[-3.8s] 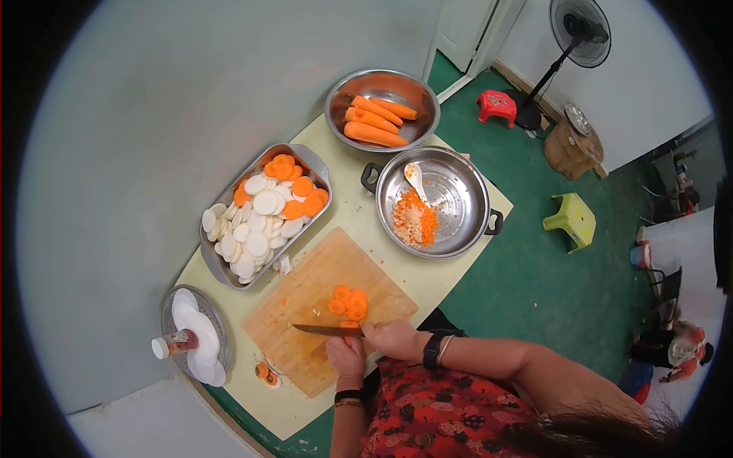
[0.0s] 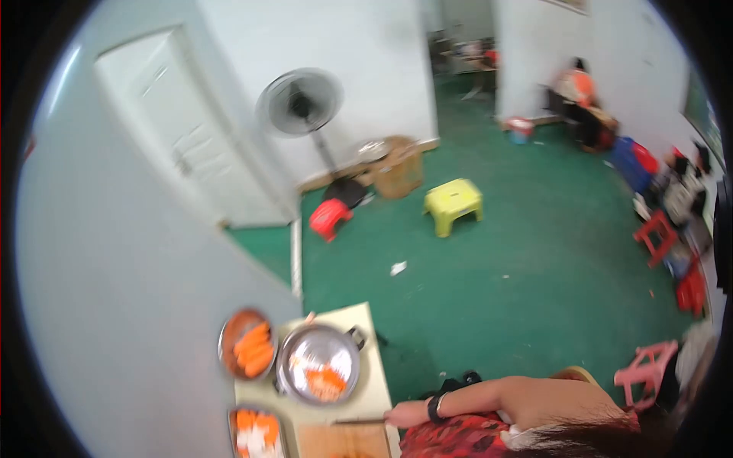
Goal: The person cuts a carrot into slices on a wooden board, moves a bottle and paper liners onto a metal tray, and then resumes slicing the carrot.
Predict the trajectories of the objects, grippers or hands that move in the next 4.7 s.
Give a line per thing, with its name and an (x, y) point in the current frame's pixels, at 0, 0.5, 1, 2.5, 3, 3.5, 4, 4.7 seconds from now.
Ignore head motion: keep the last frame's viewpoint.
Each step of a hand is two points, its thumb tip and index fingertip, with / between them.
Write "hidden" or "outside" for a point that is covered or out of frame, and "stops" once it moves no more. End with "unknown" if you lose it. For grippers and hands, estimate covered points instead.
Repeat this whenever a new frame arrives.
kitchen knife: hidden (360, 428) (358, 424) (353, 435) outside outside stops

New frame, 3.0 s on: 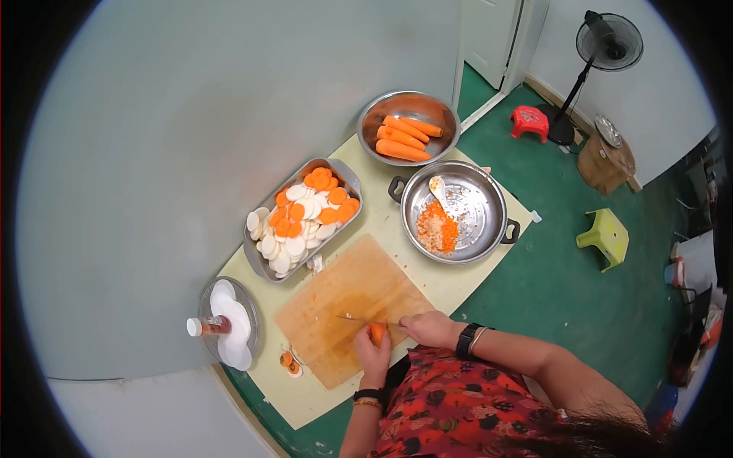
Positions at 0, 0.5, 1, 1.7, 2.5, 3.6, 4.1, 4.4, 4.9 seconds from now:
kitchen knife: (373, 321) (369, 324) (368, 323) (360, 321) (355, 318) (354, 322) stops
right hand: (403, 331)/(410, 327) (404, 331)/(408, 328) (406, 332)/(408, 329) (395, 328)/(397, 324) (384, 327)/(392, 322) (388, 327)/(388, 320) (385, 330)/(394, 325) (388, 332)/(393, 327) (392, 329)/(394, 325)

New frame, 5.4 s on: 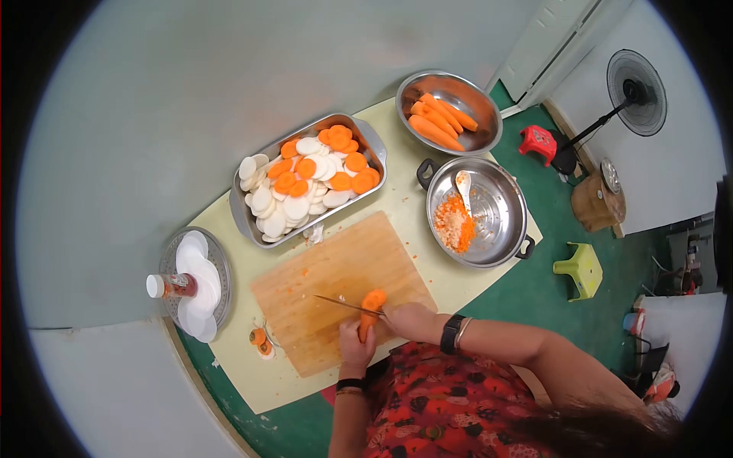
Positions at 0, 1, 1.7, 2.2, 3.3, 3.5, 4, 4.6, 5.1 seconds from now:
kitchen knife: (352, 306) (355, 313) (353, 308) (357, 315) (353, 305) (353, 304) (358, 317) stops
right hand: (383, 321)/(391, 317) (387, 330)/(395, 327) (383, 326)/(392, 321) (389, 333)/(399, 329) (381, 322)/(389, 320) (384, 324)/(391, 320) (389, 334)/(398, 330) (392, 340)/(401, 335) (393, 340)/(403, 336)

